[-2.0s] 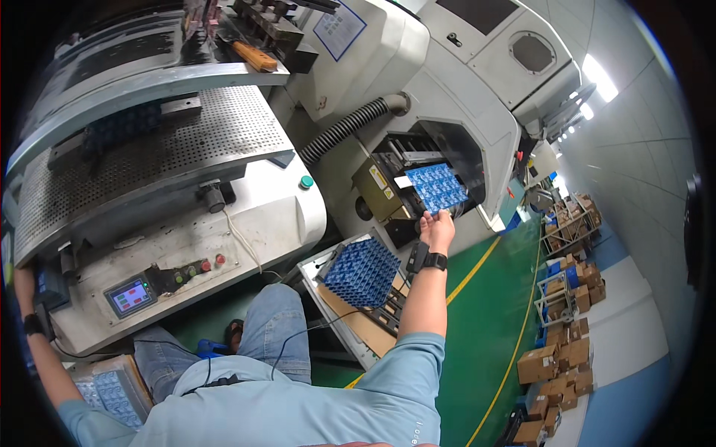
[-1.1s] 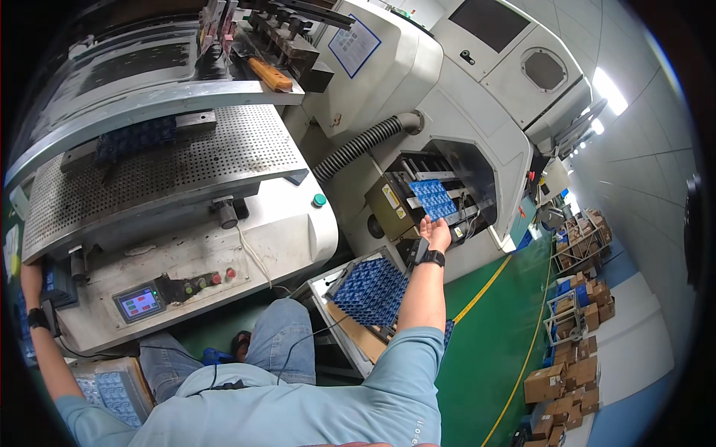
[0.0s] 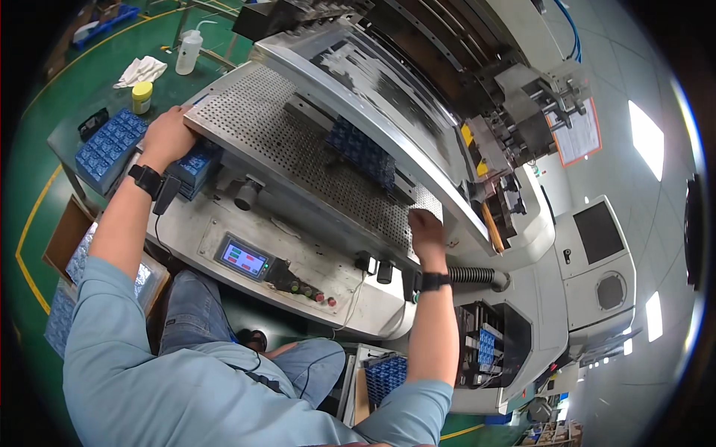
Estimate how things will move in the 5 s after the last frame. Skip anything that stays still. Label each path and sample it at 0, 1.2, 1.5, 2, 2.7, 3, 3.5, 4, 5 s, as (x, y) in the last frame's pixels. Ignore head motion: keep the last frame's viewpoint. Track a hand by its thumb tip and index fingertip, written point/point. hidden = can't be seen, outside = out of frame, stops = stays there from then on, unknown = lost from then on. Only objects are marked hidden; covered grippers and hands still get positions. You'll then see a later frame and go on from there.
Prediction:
blue circuit board: (361, 153) (433, 258) (427, 250) (435, 249) (435, 256) stops
blue circuit board: hidden hidden hidden hidden (162, 129) (163, 131) (174, 76) (166, 71) (366, 156)
left hand: (195, 125)/(192, 111) (190, 120)/(189, 111) (190, 121)/(188, 112) (189, 124)/(189, 113) (155, 109)/(150, 109) (152, 107)/(146, 113) (156, 72)/(152, 67) (149, 83)/(146, 79) (339, 139)/(335, 129)
right hand: (412, 215)/(413, 210) (463, 282)/(459, 284) (458, 271)/(452, 272) (429, 247)/(435, 237) (386, 186)/(382, 181) (383, 186)/(380, 181) (383, 187)/(380, 182) (380, 187)/(378, 182) (384, 196)/(393, 185)

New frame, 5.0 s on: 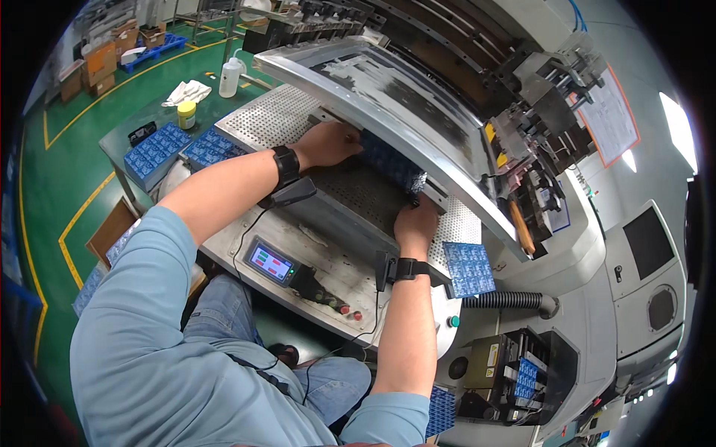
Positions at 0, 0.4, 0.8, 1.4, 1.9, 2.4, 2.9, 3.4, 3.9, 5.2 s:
blue circuit board: (469, 269) (469, 269) (469, 269) (469, 269) (469, 269) (469, 269) (469, 269) (469, 269) (469, 269) (544, 349)
left hand: (359, 145)/(357, 137) (357, 152)/(353, 146) (357, 153)/(351, 148) (353, 152)/(353, 148) (361, 164)/(364, 157) (365, 183)/(363, 156) (233, 96)/(231, 91) (221, 128)/(223, 119) (223, 112)/(228, 102) (211, 106)/(215, 102)

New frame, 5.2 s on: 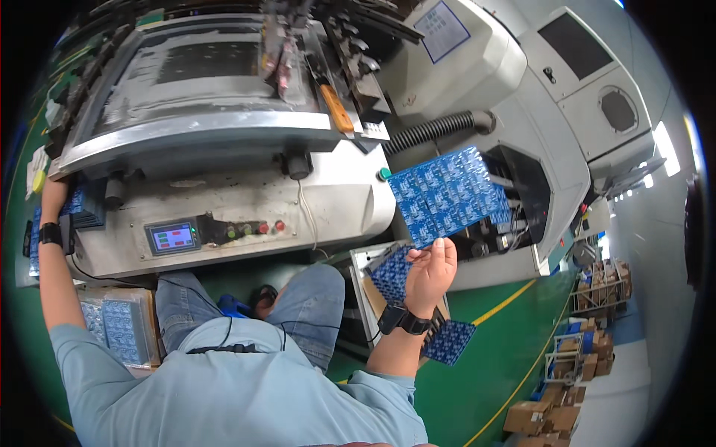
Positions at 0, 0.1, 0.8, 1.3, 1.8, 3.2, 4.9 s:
blue circuit board: (443, 196) (449, 203) (448, 208) (452, 208) (454, 210) (465, 327) (448, 336)
right hand: (441, 239)/(435, 238) (447, 250)/(442, 247) (448, 261)/(444, 257) (451, 264)/(448, 257) (454, 267)/(453, 258) (478, 337)/(474, 339) (452, 348)/(452, 350)

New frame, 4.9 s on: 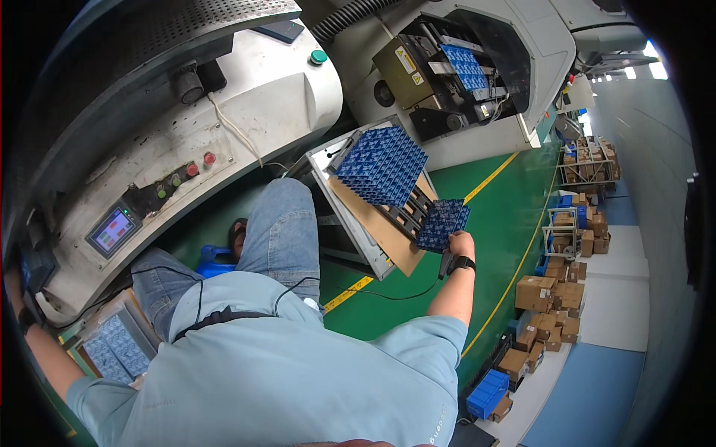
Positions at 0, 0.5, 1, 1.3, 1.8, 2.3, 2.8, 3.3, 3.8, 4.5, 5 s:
blue circuit board: (443, 225) (425, 233) (425, 233) (425, 233) (425, 233) (425, 233) (425, 233) (425, 233) (425, 233) hidden hidden
blue circuit board: hidden hidden (75, 71) (75, 71) (75, 71) (105, 49) (248, 28) (266, 34) (240, 41) stops
blue circuit board: hidden hidden hidden hidden hidden hidden hidden hidden (23, 245) (24, 265) (25, 251)
right hand: (450, 234)/(451, 235) (465, 233)/(468, 234) (428, 102)/(431, 103) (224, 55)/(225, 49) (149, 41)/(160, 33) (177, 5)/(168, 15) (322, 17)/(315, 22) (329, 23)/(321, 25) (289, 58)/(285, 51) (166, 202)/(159, 193) (163, 210)/(155, 200)

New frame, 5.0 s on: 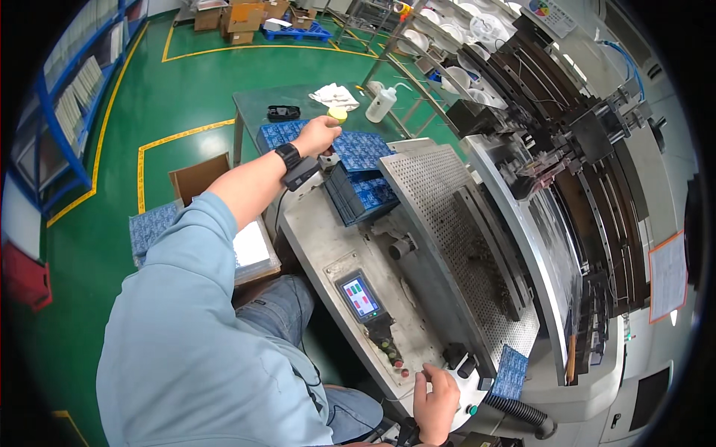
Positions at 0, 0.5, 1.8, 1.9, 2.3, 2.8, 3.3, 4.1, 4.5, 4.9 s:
blue circuit board: (361, 151) (365, 161) (380, 150) (382, 151) (379, 124) (486, 231) (498, 263) stops
left hand: (340, 129)/(337, 125) (343, 143)/(340, 141) (372, 136)/(391, 116) (374, 141)/(392, 119) (359, 128)/(352, 123) (471, 201)/(473, 192) (481, 240)/(482, 226) unknown
right hand: (423, 375)/(429, 366) (419, 376)/(426, 366) (414, 372)/(419, 366) (414, 372)/(419, 366) (431, 356)/(438, 350) (500, 311)/(517, 301) (494, 306)/(507, 297) unknown

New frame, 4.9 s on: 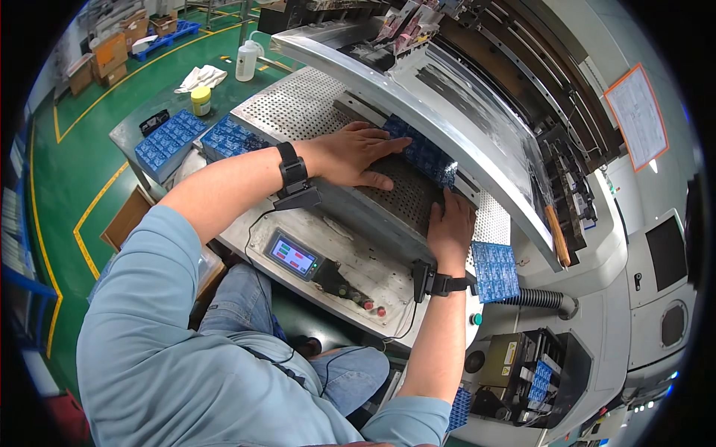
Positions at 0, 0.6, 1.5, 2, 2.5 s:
blue circuit board: (496, 272) (496, 272) (496, 272) (496, 272) (533, 287)
left hand: (387, 191)/(405, 140) (356, 126)/(353, 86) (246, 113)/(254, 103) (244, 104)/(245, 94) (247, 103)/(247, 93)
right hand: (439, 205)/(450, 189) (417, 248)/(428, 230) (469, 315)/(482, 314) (488, 318)/(490, 312) (529, 298)/(521, 297)

